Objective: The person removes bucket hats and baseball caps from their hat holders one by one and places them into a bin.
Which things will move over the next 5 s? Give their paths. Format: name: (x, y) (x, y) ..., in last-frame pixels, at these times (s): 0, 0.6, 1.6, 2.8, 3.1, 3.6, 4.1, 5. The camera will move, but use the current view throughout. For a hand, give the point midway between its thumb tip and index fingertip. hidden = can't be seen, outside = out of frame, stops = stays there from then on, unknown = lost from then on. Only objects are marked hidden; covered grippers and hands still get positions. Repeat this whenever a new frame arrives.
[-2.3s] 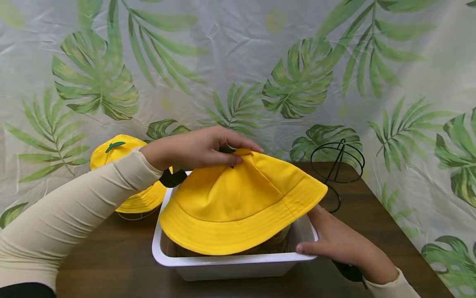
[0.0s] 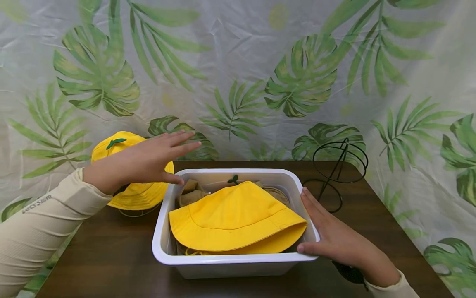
yellow bucket hat with green sprout: (132, 172) (132, 172) (133, 171) (134, 168) (137, 165) (128, 158) (122, 156) (129, 164)
left hand: (195, 165) (140, 125) (126, 130) (131, 126) (132, 126) (117, 112) (116, 107) (131, 116)

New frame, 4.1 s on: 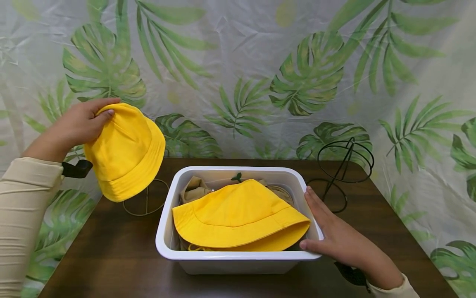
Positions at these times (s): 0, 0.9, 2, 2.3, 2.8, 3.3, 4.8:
yellow bucket hat with green sprout: (126, 151) (133, 159) (138, 157) (134, 160) (139, 166) (138, 159) (127, 150)
left hand: (122, 104) (136, 113) (143, 109) (139, 114) (155, 123) (146, 111) (117, 103)

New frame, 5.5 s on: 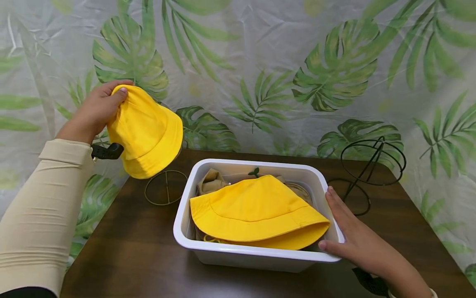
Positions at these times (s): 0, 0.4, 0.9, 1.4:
yellow bucket hat with green sprout: (145, 132) (134, 130) (129, 124) (167, 121)
left hand: (135, 85) (119, 85) (111, 77) (165, 68)

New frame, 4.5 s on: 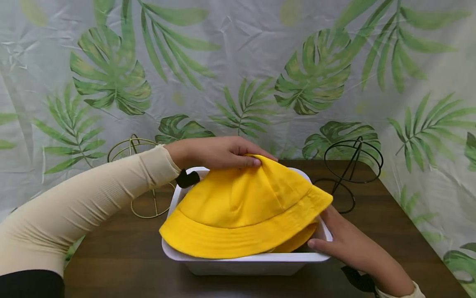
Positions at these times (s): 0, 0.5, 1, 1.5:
yellow bucket hat with green sprout: (243, 208) (244, 204) (244, 213) (244, 219)
left hand: (271, 162) (256, 191) (256, 224) (258, 234)

